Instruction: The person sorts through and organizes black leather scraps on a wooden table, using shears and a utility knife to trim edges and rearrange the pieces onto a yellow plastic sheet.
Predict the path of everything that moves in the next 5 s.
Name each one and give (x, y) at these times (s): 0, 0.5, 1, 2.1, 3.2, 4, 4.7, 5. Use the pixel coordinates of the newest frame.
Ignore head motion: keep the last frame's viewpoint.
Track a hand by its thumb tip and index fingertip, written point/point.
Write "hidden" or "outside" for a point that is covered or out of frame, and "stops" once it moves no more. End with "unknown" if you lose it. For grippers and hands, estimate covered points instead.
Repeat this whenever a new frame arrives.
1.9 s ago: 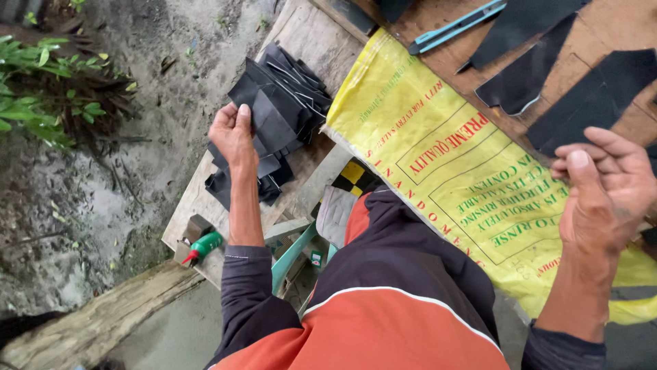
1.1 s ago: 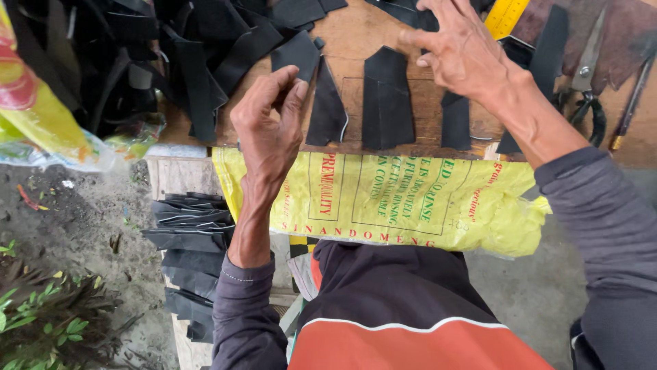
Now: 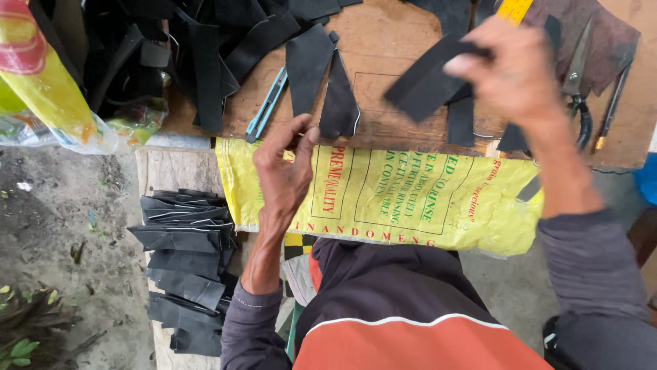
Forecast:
black leather patchwork panel: (433, 77) (419, 94) (414, 112) (406, 109) stops
wide black leather piece: hidden hidden hidden hidden hidden outside (167, 290) (163, 311)
left hand: (315, 129)/(309, 116) (316, 142)/(314, 123) (390, 185)/(387, 158) (397, 198)/(402, 161) outside outside (190, 265)/(168, 261) (173, 307)/(157, 305)
right hand: (448, 66)/(460, 48) (430, 159)/(436, 142) (407, 162)/(422, 117) (411, 133)/(423, 71) (420, 60)/(426, 9) outside (288, 234)/(273, 196) (316, 219)/(305, 192)

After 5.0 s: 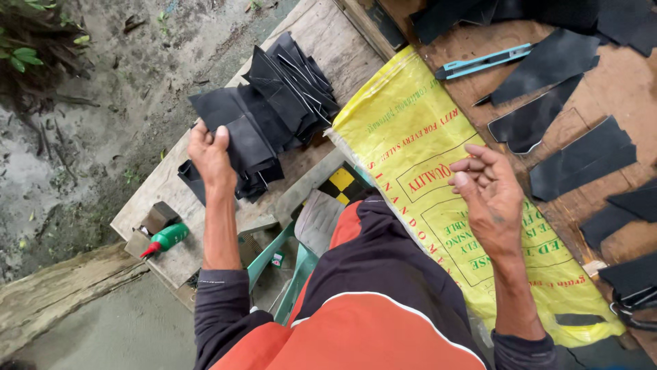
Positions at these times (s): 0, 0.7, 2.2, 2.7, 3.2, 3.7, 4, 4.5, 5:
wide black leather piece: (234, 123) (311, 155) stops
pointed black leather scrap: hidden hidden hidden hidden (494, 140) (498, 136) (539, 106) (603, 90) (603, 90)
left hand: (224, 129)/(214, 114) outside outside unknown
right hand: (458, 177)/(469, 150) outside outside outside (544, 198)/(587, 182) (549, 197)/(589, 179) outside outside outside

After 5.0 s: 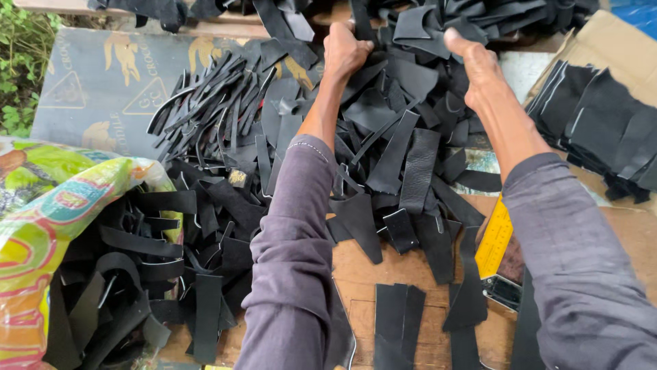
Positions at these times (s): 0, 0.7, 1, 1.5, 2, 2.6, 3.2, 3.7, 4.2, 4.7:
narrow tapered black leather strip: hidden hidden hidden (364, 255) (365, 300) (366, 334) outside outside (349, 349) (350, 360)
small black leather strip: (360, 21) (335, 48) (339, 94) hidden hidden hidden hidden hidden hidden hidden
left hand: (370, 43)/(360, 37) (330, 66)/(342, 41) (314, 126)/(317, 72) (338, 251)/(322, 240) unknown
right hand: (447, 36)/(458, 44) (401, 128)/(402, 114) (401, 143)/(406, 116) (383, 322)/(387, 314) outside outside outside outside outside outside

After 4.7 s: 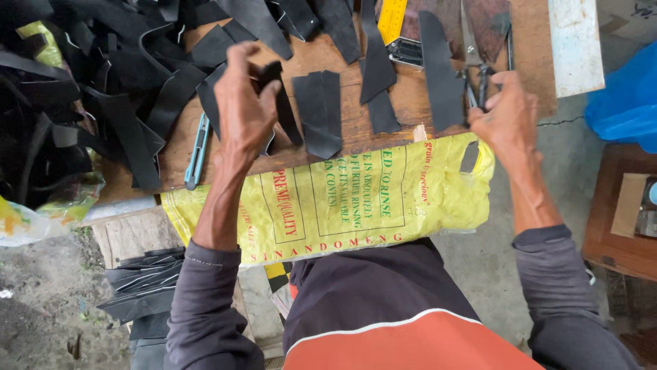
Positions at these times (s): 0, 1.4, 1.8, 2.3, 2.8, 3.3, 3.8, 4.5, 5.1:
narrow tapered black leather strip: (281, 98) (338, 132) (335, 131) (336, 133) (335, 134) (338, 137) (339, 137) (251, 128) (292, 115)
black-handled shears: (475, 72) (365, 170) (357, 175) (360, 178) (361, 178) (357, 169) (361, 168) (508, 72) (506, 84)
left hand: (277, 84)/(256, 53) (341, 128)/(330, 96) (340, 126)/(328, 95) (340, 127)/(329, 95) (340, 127)/(329, 96) (347, 138)/(338, 107) (348, 139)/(340, 108) (252, 126)/(234, 105) (285, 104)/(283, 82)
right hand: (477, 107)/(498, 80) (357, 198)/(364, 190) (349, 202)/(361, 197) (361, 195)/(364, 201) (358, 192)/(364, 199) (359, 187)/(359, 185) (364, 187)/(362, 188) (494, 99)/(533, 89) (503, 111)/(527, 97)

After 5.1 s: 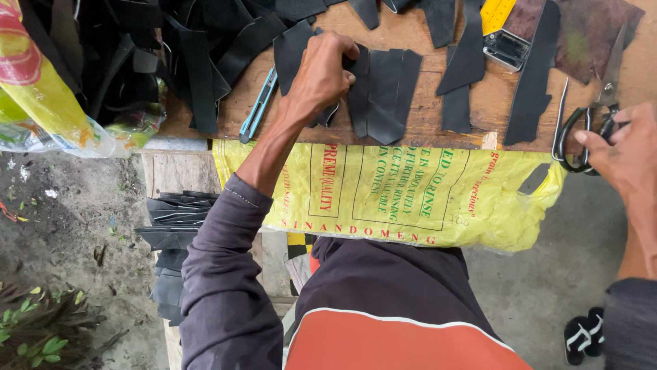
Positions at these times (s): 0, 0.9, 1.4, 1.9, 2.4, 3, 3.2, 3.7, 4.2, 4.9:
narrow tapered black leather strip: (358, 90) (372, 81) stops
black-handled shears: (603, 108) (599, 144) stops
wedge-shaped black leather piece: (292, 51) (292, 51) (285, 39) (267, 42) stops
white-edged triangular leather piece: (326, 113) (326, 113) (326, 113) (326, 113) (326, 113) (288, 84) (334, 145) (299, 89) (326, 104) (334, 103)
light blue utility knife: (259, 104) hidden hidden (267, 130) (240, 95) (244, 101) stops
clear ballpoint pen: hidden hidden hidden (295, 72) (292, 39) (287, 79) stops
left hand: (350, 77)/(355, 52) (312, 88)/(296, 70) (277, 55)/(258, 32) (327, 105)/(317, 90) (307, 89)/(285, 60) (307, 104)/(291, 81) (323, 143)/(323, 129) (315, 113)/(295, 81) (329, 133)/(315, 95) (203, 184)/(192, 157)
right hand: (583, 136)/(617, 127) (371, 133)/(374, 103) (369, 135)/(373, 102) (376, 136)/(364, 94) (374, 136)/(364, 89) (378, 137)/(360, 82) (377, 136)/(358, 81) (376, 138)/(357, 81) (372, 131)/(355, 77) (368, 125)/(351, 76)

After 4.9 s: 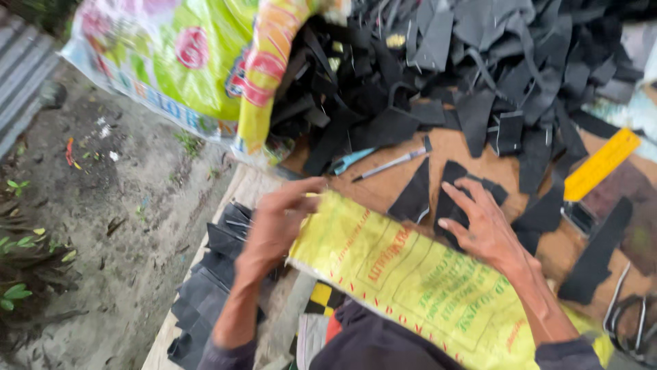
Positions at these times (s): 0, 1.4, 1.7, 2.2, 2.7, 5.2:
colorful sack of leather scraps: (210, 67) (198, 90) (234, 65) (221, 86) (207, 61) hidden
left hand: (316, 205)/(320, 184) (222, 213)/(233, 210) (88, 114)/(113, 118) (90, 94)/(103, 66) (102, 52)/(109, 26) unknown
right hand: (443, 223)/(447, 184) (326, 19)/(331, 16) (320, 17)/(314, 17) (305, 29)/(297, 19) (294, 23)/(289, 18) (385, 64)/(381, 55)

